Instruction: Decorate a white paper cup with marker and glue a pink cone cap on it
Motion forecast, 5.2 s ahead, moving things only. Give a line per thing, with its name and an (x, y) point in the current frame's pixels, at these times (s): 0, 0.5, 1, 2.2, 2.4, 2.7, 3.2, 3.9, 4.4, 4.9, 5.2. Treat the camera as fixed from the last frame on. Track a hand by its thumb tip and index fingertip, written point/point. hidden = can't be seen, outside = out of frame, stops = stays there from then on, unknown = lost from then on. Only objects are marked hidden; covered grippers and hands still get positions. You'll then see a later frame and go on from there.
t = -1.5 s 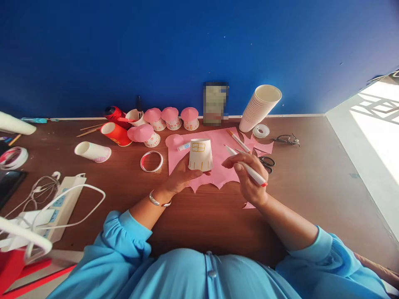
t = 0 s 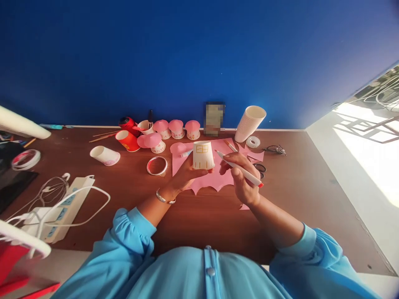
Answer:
white marker with red end: (240, 169) (231, 168) (226, 179) (225, 180) (224, 180) (224, 180) (224, 180) (224, 181) (224, 181) (228, 176) (226, 176)
right hand: (231, 171)/(222, 161) (221, 169)/(222, 166) (214, 172)/(213, 172) (212, 171)/(212, 172) (213, 171)/(212, 171) (212, 172)/(211, 171) (213, 172)/(211, 171) (212, 172)/(211, 173) (213, 173)/(212, 174) (215, 171)/(215, 170) (214, 171)/(214, 170)

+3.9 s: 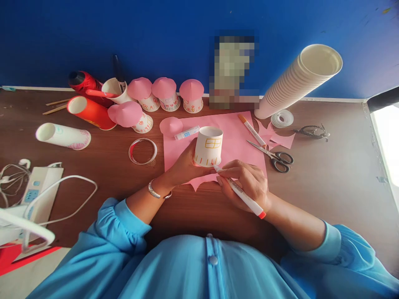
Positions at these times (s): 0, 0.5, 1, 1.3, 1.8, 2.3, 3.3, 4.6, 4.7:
white marker with red end: (241, 193) (241, 194) (249, 191) (247, 191) (246, 192) (254, 195) (249, 166) (248, 150) (247, 151)
left hand: (225, 170)/(214, 151) (223, 173)/(215, 145) (208, 174)/(213, 149) (211, 177)/(214, 150) (211, 175)/(213, 152) (200, 169)/(211, 139) (216, 170)/(210, 138) (211, 169)/(212, 140) (216, 169)/(211, 139)
right hand: (221, 174)/(220, 178) (222, 176)/(221, 181) (226, 176)/(228, 178) (225, 175)/(226, 178) (223, 176)/(225, 180) (230, 179)/(231, 180) (232, 160)/(231, 147) (217, 164)/(236, 141) (216, 164)/(234, 141)

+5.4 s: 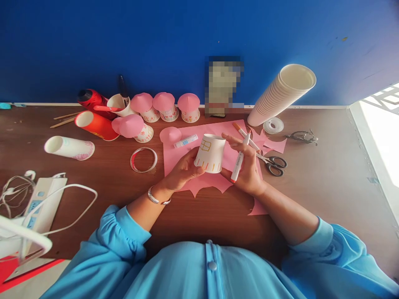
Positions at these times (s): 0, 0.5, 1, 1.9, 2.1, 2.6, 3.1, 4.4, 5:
white paper cup with drawn window: (210, 154) (211, 153) (210, 154) (203, 149) (206, 152) (210, 153) (206, 154) (209, 153) (213, 156)
left hand: (203, 170)/(212, 151) (202, 168)/(213, 150) (204, 171)/(212, 149) (211, 169)/(201, 142) (214, 175)/(203, 144) (204, 172)/(207, 144) (216, 176)/(201, 145) (213, 175)/(203, 145) (209, 173)/(215, 152)
right hand: (214, 171)/(229, 148) (214, 170)/(229, 149) (215, 170)/(229, 150) (213, 170)/(227, 147) (212, 173)/(226, 149) (215, 175)/(230, 152) (210, 175)/(222, 154) (212, 173)/(230, 147) (213, 176)/(234, 147)

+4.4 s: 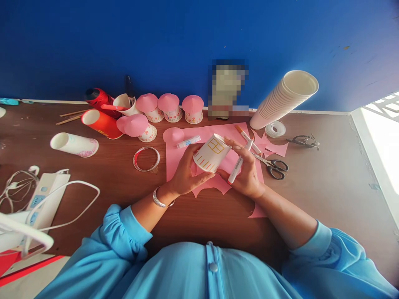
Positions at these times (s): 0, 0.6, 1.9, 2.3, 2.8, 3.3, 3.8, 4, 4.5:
white marker with red end: (241, 159) (243, 161) (255, 182) (249, 187) stops
left hand: (215, 176)/(206, 146) (211, 174)/(217, 153) (207, 169)/(212, 151) (208, 172)/(214, 152) (207, 172)/(214, 155) stops
right hand: (214, 174)/(234, 148) (215, 176)/(238, 149) (231, 175)/(235, 175) (226, 178)/(228, 177) stops

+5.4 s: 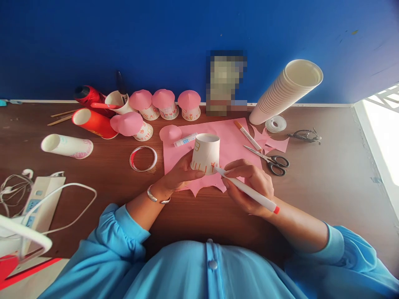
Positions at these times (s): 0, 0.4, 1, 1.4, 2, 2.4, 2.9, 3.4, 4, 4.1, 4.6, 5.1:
white paper cup with drawn window: (206, 154) (205, 152) (204, 153) (208, 164) (204, 153) (208, 157) (203, 150) stops
white marker with red end: (247, 189) (247, 189) (243, 161) (242, 163) (276, 184) (257, 189) (245, 180) (243, 182) stops
left hand: (207, 173)/(215, 155) (205, 172)/(213, 156) (200, 166)/(213, 150) (201, 178)/(219, 164) (209, 175)/(210, 147) (214, 180)/(216, 159) (211, 170)/(212, 156) stops
right hand: (224, 178)/(226, 180) (224, 178)/(224, 180) (212, 182)/(230, 147) (217, 176)/(226, 159) (249, 173)/(238, 154) (232, 181)/(236, 182) (220, 172)/(223, 175) stops

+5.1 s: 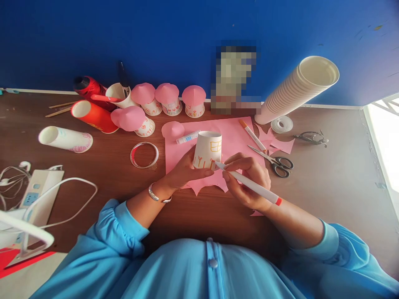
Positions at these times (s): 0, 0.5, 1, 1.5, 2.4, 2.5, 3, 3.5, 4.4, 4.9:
white marker with red end: (248, 183) (250, 182) (249, 185) (241, 158) (261, 182) (251, 182) (246, 186) stops
left hand: (217, 171)/(217, 156) (216, 172)/(216, 154) (216, 172)/(216, 154) (207, 168)/(217, 151) (213, 166)/(212, 146) (213, 167)/(212, 148) (216, 168)/(212, 151) stops
right hand: (223, 173)/(226, 175) (225, 171)/(227, 174) (225, 174)/(226, 175) (212, 177)/(229, 137) (243, 176)/(231, 156) (231, 173)/(233, 166) (227, 174)/(226, 178) stops

